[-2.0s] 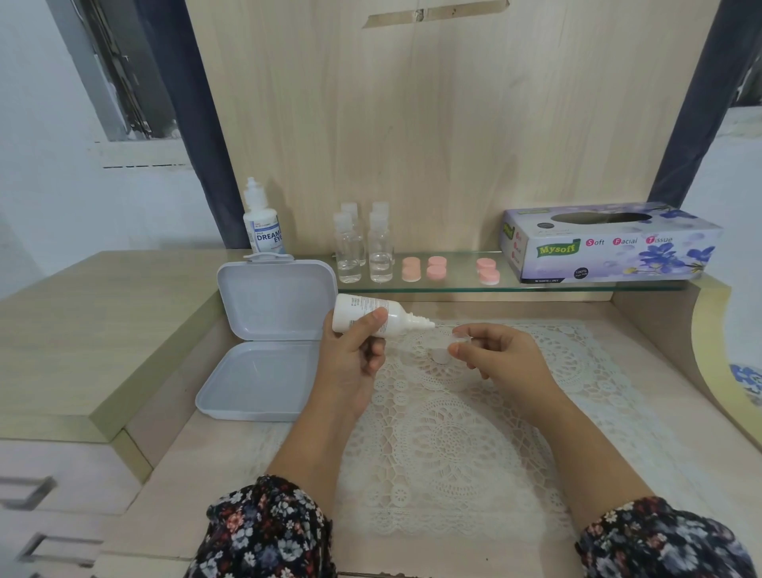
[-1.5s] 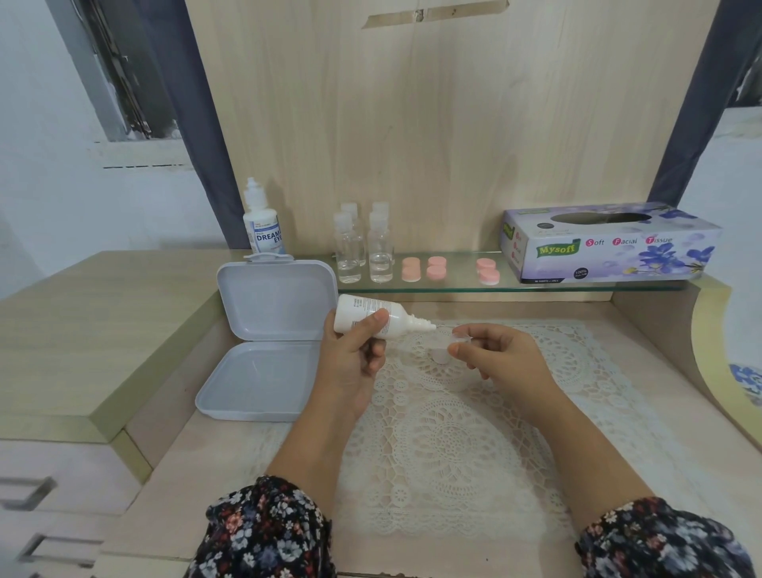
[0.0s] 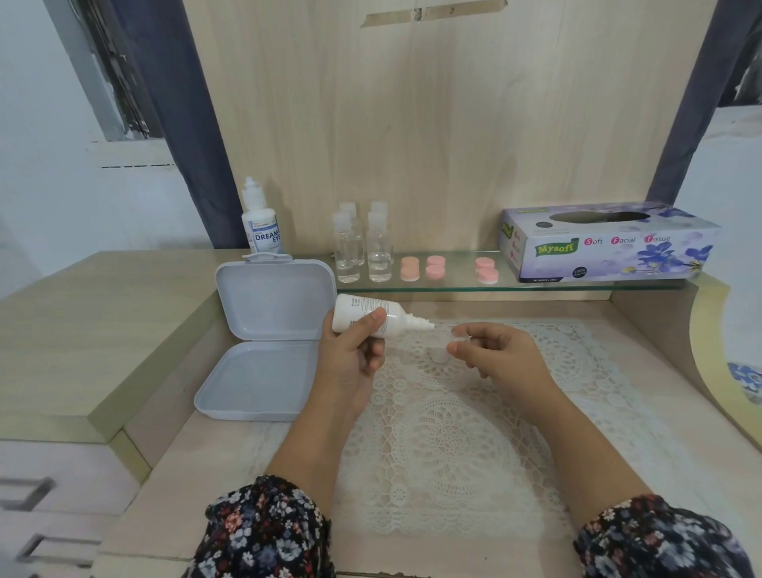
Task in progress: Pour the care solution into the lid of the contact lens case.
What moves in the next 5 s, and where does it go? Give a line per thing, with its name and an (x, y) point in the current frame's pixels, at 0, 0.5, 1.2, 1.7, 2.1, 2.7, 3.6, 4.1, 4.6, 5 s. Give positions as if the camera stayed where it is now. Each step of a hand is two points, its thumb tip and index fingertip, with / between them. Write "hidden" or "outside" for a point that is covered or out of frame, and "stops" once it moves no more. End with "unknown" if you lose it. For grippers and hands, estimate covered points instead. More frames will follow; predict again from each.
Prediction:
white care solution bottle: (375, 317) (376, 318) (375, 317) (380, 316) (393, 321) stops
left hand: (387, 314)/(368, 309) (387, 314)/(368, 309) (386, 314)/(367, 309) (389, 312)/(378, 307) (406, 318)/(392, 309) stops

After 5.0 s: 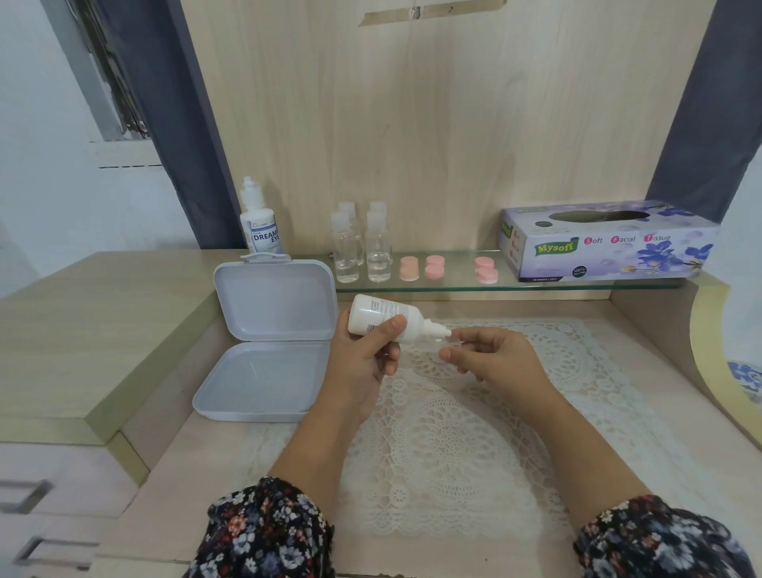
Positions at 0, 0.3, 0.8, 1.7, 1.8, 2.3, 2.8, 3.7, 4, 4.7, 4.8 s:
small white bottle cap: (438, 351) (438, 351) (438, 351) (438, 351) (438, 351) (438, 351) (438, 351) (459, 332) (465, 326) (445, 323) (447, 325)
clear contact lens case: (441, 344) (441, 344) (441, 343) (443, 343) (445, 344) (453, 368) (456, 378) stops
left hand: (406, 319)/(390, 307) (406, 321)/(390, 309) (405, 320)/(389, 309) (393, 311)/(373, 303) (386, 309)/(371, 305) (371, 307)/(375, 308) (371, 308)/(380, 311) (375, 314)/(381, 317) (377, 316)/(384, 317) (395, 318)/(400, 320) (397, 319)/(402, 322)
right hand: (439, 353)/(445, 338) (439, 353)/(445, 338) (441, 352)/(444, 338) (443, 351)/(446, 338) (446, 351)/(450, 339) (458, 373)/(460, 358) (455, 392)/(463, 368) (447, 348)/(433, 333) (461, 333)/(455, 314) (457, 323)/(452, 316) (464, 315)/(455, 337)

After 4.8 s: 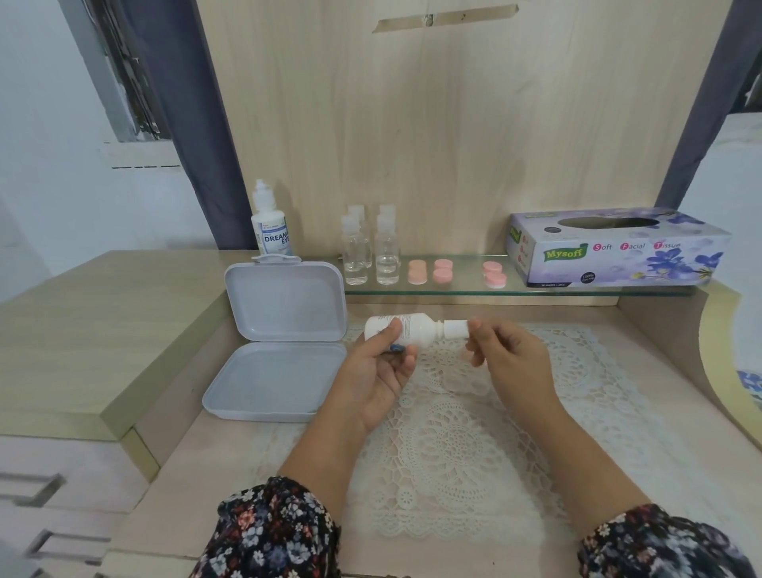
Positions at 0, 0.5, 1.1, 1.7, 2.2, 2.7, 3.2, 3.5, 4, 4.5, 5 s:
white care solution bottle: (406, 331) (407, 330) (410, 330) (431, 340) (397, 329) (390, 339) stops
small white bottle cap: (456, 329) (456, 327) (459, 328) (475, 320) (395, 292) (389, 300) stops
pink lens case lid: (470, 353) (470, 353) (470, 353) (470, 353) (470, 353) (470, 353) (470, 353) (470, 353) (470, 353) (469, 353) (463, 371)
left hand: (405, 322)/(410, 325) (405, 322)/(411, 322) (408, 324)/(414, 323) (442, 349)/(422, 333) (414, 336)/(395, 314) (409, 341)/(389, 323) (404, 327)/(384, 307) (405, 333)/(400, 315) (454, 346)/(472, 334) (462, 351)/(475, 346) (459, 363)/(467, 350)
right hand: (473, 319)/(463, 340) (458, 335)/(460, 318) (465, 324)/(461, 326) (485, 315)/(473, 316) (493, 330)/(489, 320) (467, 391)/(473, 370) (476, 392)/(477, 373) stops

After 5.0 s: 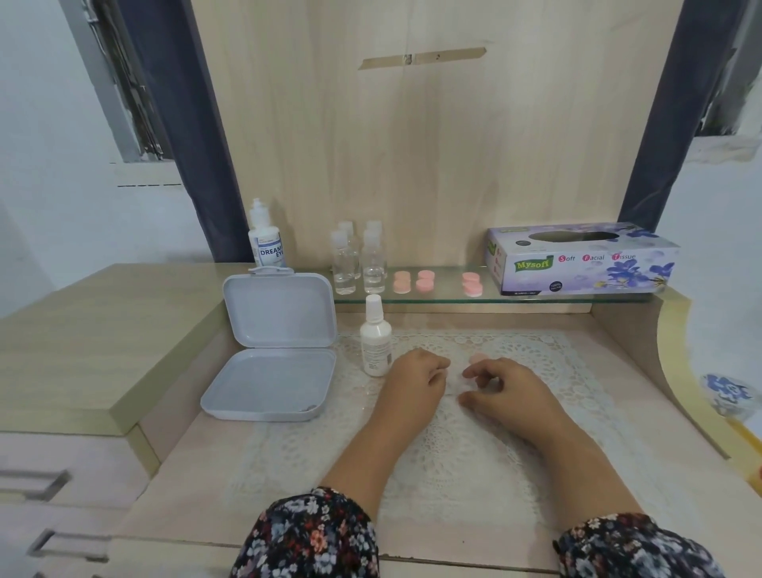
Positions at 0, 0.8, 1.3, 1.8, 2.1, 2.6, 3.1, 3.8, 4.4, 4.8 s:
left hand: (439, 366)/(447, 354) (448, 373)/(454, 359) (447, 373)/(452, 353) (447, 377)/(451, 353) (443, 375)/(452, 352) (455, 378)/(443, 357) (446, 375)/(449, 352) (445, 376)/(448, 354) (440, 379)/(446, 351) (447, 374)/(451, 370)

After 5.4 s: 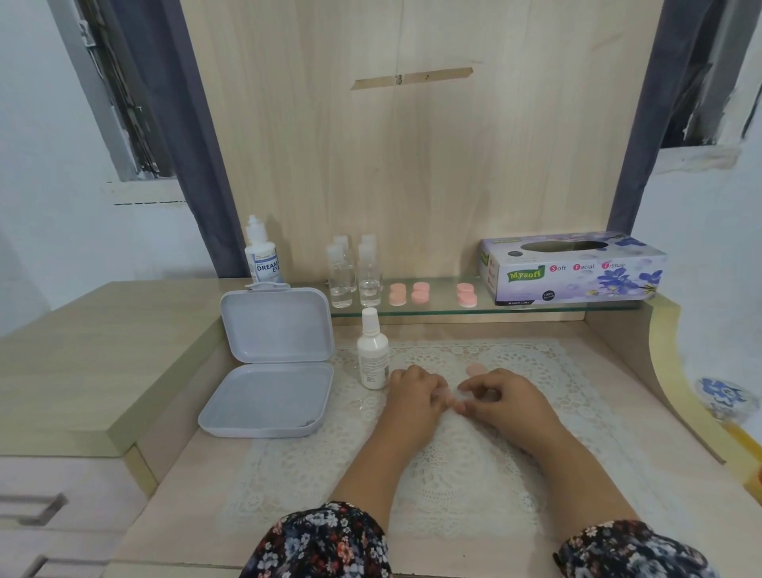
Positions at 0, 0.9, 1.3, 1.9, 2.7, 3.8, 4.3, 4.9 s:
pink lens case lid: (475, 371) (475, 371) (475, 371) (474, 369) (462, 392) stops
left hand: (447, 386)/(449, 381) (444, 388)/(440, 367) (443, 392)/(446, 368) (438, 386)/(444, 377) (439, 386)/(443, 374) (437, 387)/(439, 394) (438, 384)/(445, 381) (439, 385)/(444, 374)
right hand: (455, 404)/(457, 387) (452, 403)/(456, 388) (453, 404)/(455, 386) (484, 371)/(475, 360) (463, 397)/(454, 372) (457, 395)/(453, 358) (459, 395)/(458, 351) (458, 397)/(457, 351)

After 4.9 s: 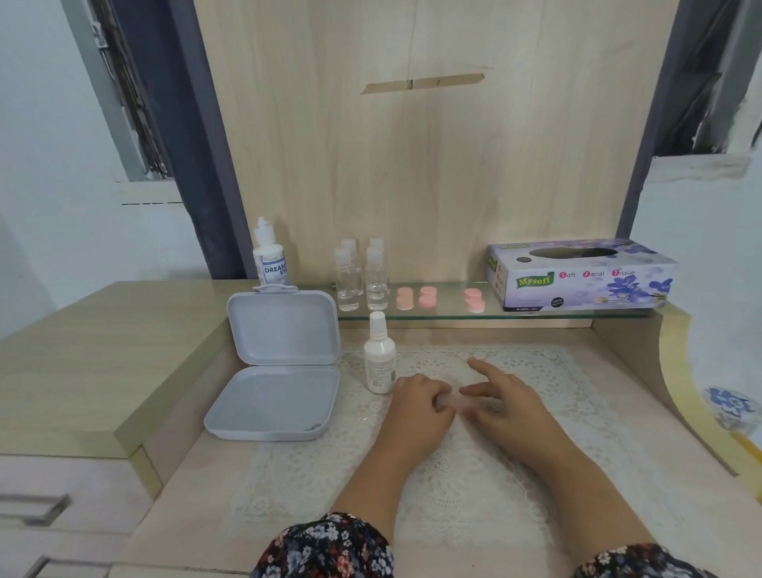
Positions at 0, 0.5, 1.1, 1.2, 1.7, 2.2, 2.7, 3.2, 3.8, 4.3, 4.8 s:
left hand: (446, 391)/(450, 380) (445, 391)/(451, 379) (444, 392)/(450, 380) (446, 393)/(450, 380) (444, 394)/(450, 380) (444, 393)/(449, 381) (444, 391)/(449, 381) (446, 395)/(450, 378) (443, 391)/(446, 374) (442, 393)/(446, 374) (416, 399)/(435, 372)
right hand: (464, 403)/(464, 357) (465, 405)/(465, 356) (473, 409)/(470, 353) (470, 406)/(469, 355) (472, 406)/(474, 346) (467, 400)/(470, 349) (456, 398)/(468, 351) (460, 403)/(469, 352) (463, 398)/(459, 384) (462, 400)/(456, 384) (465, 404)/(462, 390)

